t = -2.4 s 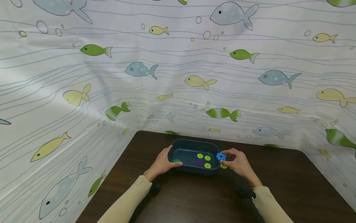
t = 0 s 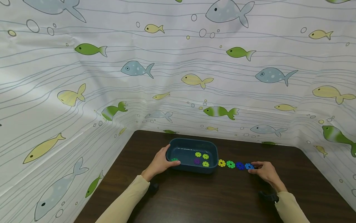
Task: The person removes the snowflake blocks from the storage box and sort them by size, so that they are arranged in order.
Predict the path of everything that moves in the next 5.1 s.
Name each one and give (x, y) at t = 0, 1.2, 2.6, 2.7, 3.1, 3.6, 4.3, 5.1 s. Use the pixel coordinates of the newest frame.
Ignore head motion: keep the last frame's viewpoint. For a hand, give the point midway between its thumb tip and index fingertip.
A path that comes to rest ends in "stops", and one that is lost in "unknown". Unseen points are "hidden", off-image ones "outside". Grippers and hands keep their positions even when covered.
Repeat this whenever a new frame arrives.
right hand: (249, 169) (220, 156) (173, 163) stops

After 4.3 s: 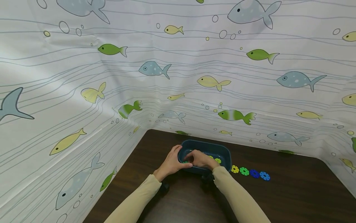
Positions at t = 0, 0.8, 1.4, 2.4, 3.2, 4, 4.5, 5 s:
dark green snowflake block: (186, 162) (189, 161) (200, 161) (229, 160) (260, 166) (277, 175) stops
right hand: (183, 165) (186, 165) (197, 163) (227, 162) (258, 169) (276, 177) stops

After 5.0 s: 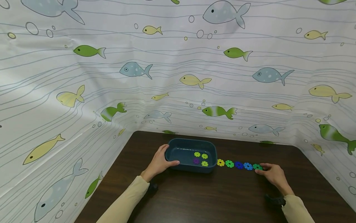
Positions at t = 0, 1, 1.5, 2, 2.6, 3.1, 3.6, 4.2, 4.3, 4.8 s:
purple snowflake block: (196, 161) (196, 161) (196, 161) (196, 161) (196, 161) (196, 161) (195, 161) (198, 157) (200, 157) (214, 156)
right hand: (257, 169) (244, 160) (222, 156) (203, 158) (193, 162) (192, 164) (191, 163) (194, 160) (196, 159) (212, 159)

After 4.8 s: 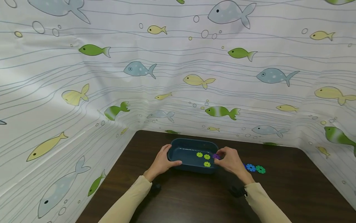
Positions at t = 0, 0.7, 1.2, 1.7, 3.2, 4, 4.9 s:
purple snowflake block: (216, 157) (244, 160) (260, 163) (268, 167) hidden (269, 171) (269, 171)
right hand: (214, 160) (243, 164) (259, 167) (268, 170) (262, 163) (220, 155) (197, 153)

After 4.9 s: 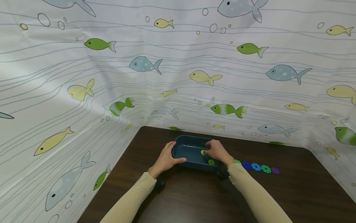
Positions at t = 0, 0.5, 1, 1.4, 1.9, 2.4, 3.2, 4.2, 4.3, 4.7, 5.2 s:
small lime green snowflake block: (204, 152) (203, 152) (203, 152) (203, 153) (203, 153) (201, 154) (202, 150) (220, 150) (223, 151) (235, 153) (250, 156)
right hand: (202, 151) (200, 153) (200, 155) (200, 157) (199, 154) (198, 155) (199, 152) (217, 152) (220, 153) (232, 155) (248, 158)

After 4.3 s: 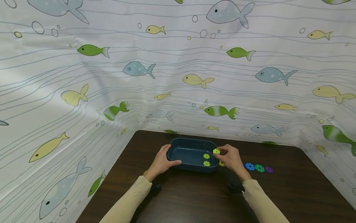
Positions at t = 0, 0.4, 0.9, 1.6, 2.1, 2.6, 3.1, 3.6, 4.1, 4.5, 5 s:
small lime green snowflake block: (216, 151) (229, 153) (243, 156) (261, 161) (271, 165) (276, 168) stops
right hand: (214, 154) (226, 156) (241, 158) (259, 163) (271, 166) (278, 171) (278, 171) (279, 171) (266, 162) (248, 159) (223, 158)

